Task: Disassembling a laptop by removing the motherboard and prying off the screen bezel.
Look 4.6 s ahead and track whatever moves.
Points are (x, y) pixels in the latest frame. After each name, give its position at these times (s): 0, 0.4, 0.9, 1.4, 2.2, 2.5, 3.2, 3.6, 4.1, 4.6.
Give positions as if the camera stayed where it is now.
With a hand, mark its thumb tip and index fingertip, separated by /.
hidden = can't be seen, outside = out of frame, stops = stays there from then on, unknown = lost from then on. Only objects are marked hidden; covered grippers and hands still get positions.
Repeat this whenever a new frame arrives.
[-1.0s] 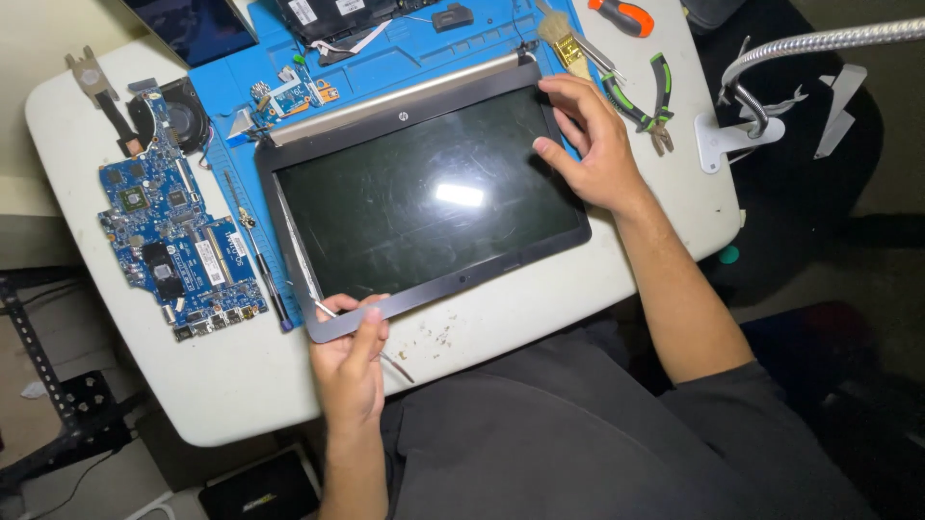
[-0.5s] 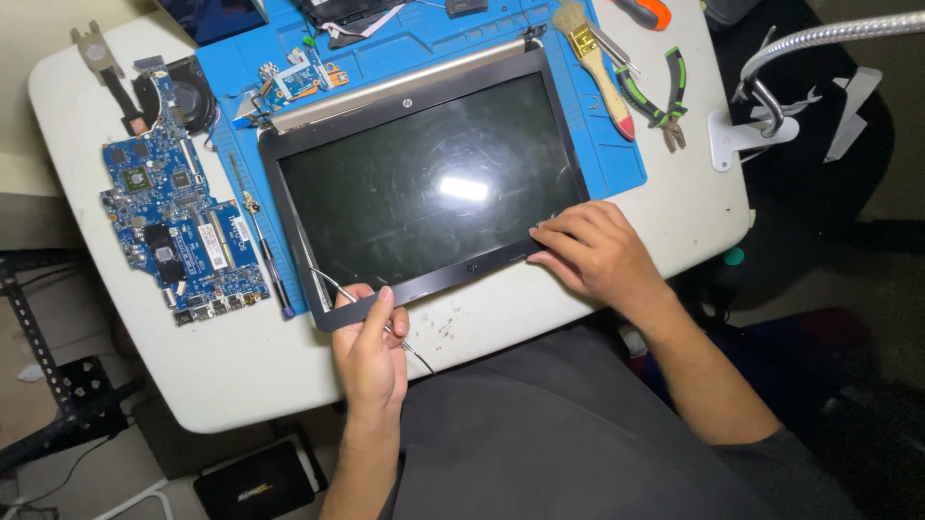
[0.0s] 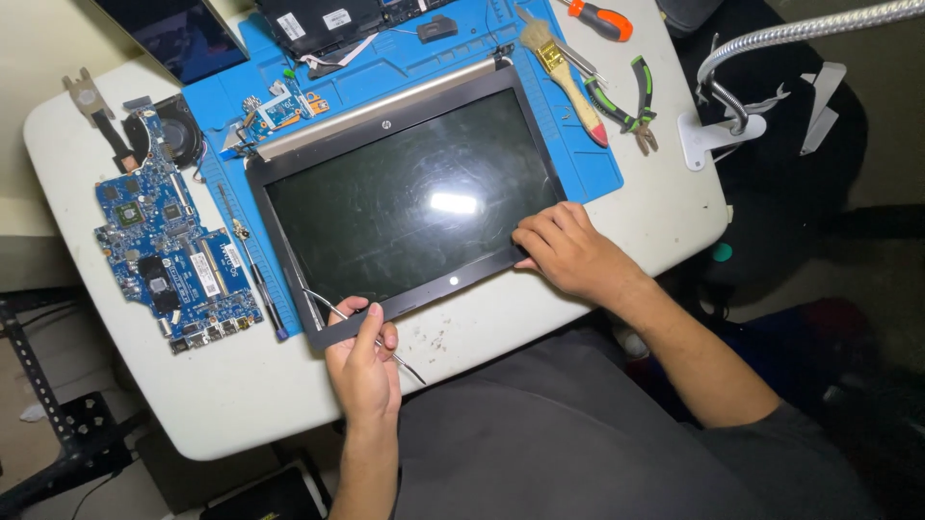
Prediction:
thin curved metal tweezers: (370, 337) (369, 335) (368, 335) (369, 334) (370, 335) (368, 334) (369, 336) (369, 334) (360, 340) (334, 364)
left hand: (375, 305)/(364, 302) (373, 307)/(365, 304) (374, 307)/(365, 302) (376, 307)/(368, 298) (374, 307)/(368, 295) (375, 305)/(368, 293) (376, 305)/(368, 290) (376, 306)/(369, 290) (368, 317)/(363, 305) (326, 373)/(347, 343)
right hand: (507, 263)/(515, 234) (516, 253)/(523, 234) (592, 222)/(559, 196) (582, 225)/(579, 187) (572, 184)/(579, 176) (573, 177)/(568, 164) (551, 148)/(548, 165) (549, 135)/(545, 154) (550, 136)/(552, 154) (592, 131)/(590, 154)

